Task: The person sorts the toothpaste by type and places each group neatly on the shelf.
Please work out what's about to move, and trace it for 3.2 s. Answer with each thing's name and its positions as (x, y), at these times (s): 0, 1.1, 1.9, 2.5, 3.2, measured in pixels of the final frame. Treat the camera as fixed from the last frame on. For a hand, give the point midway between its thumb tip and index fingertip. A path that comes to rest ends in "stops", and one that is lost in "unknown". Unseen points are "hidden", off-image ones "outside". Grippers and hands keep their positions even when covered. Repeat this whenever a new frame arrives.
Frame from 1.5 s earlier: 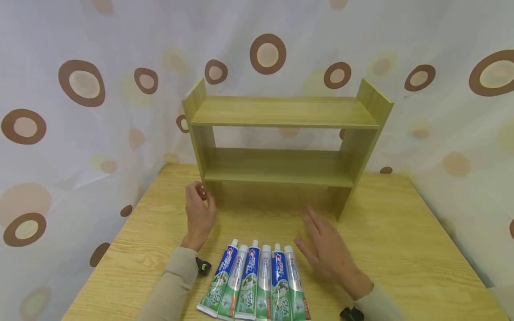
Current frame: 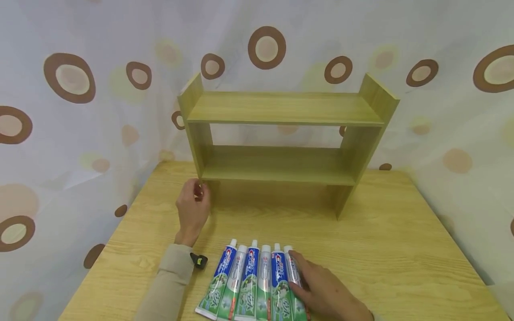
white and green toothpaste tube: (295, 284) (303, 271) (311, 239) (315, 209) (315, 197)
right hand: (292, 264) (301, 254) (312, 225) (315, 199) (316, 188)

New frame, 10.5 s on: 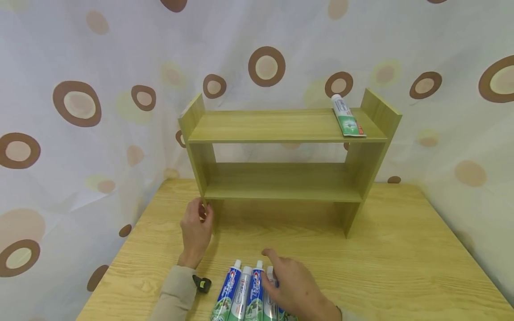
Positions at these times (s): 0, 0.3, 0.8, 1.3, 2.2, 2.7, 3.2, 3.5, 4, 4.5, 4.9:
blue and green toothpaste tube: (283, 314) hidden hidden hidden (284, 297) (285, 296) (285, 295) (288, 291) (295, 276) (301, 266) (308, 258)
right hand: (267, 260) (265, 270) (268, 276) (277, 280) (283, 295) unknown

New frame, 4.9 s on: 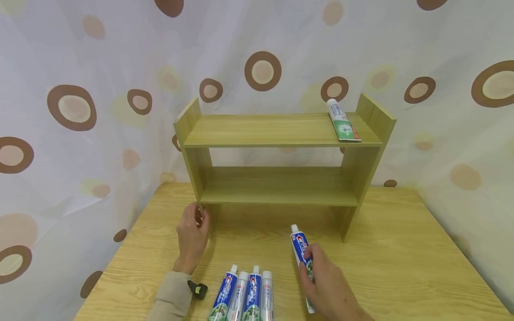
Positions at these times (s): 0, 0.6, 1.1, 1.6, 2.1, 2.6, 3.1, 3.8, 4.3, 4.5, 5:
blue and green toothpaste tube: (304, 263) (319, 244) (324, 232) (326, 219) (328, 205) (327, 189) (326, 184) (324, 176) (323, 174) (321, 173) (327, 179)
right hand: (305, 257) (321, 238) (326, 227) (330, 213) (332, 201) (332, 183) (333, 176) (330, 172) (327, 172) (327, 168) (310, 187)

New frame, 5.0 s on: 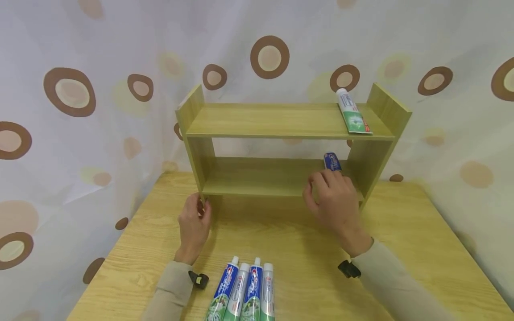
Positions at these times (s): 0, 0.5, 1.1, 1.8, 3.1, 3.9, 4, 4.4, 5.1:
right hand: (316, 181) (300, 202) (289, 218) (279, 243) (273, 264) (268, 273) stops

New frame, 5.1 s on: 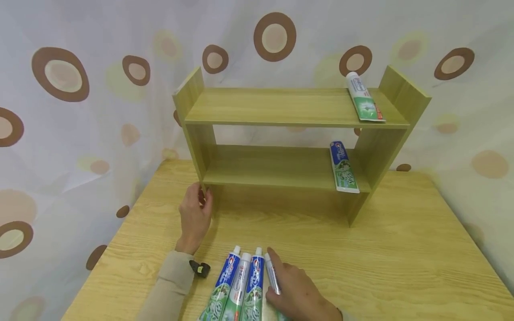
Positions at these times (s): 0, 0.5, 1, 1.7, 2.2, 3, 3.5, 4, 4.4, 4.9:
white and green toothpaste tube: (275, 288) (278, 284) (277, 284) (283, 272) (289, 252) (296, 240) (302, 237) (311, 225) (313, 216) (319, 207)
right hand: (273, 264) (276, 259) (276, 260) (279, 244) (286, 224) (293, 218) (297, 214) (306, 202) (309, 193) (314, 183)

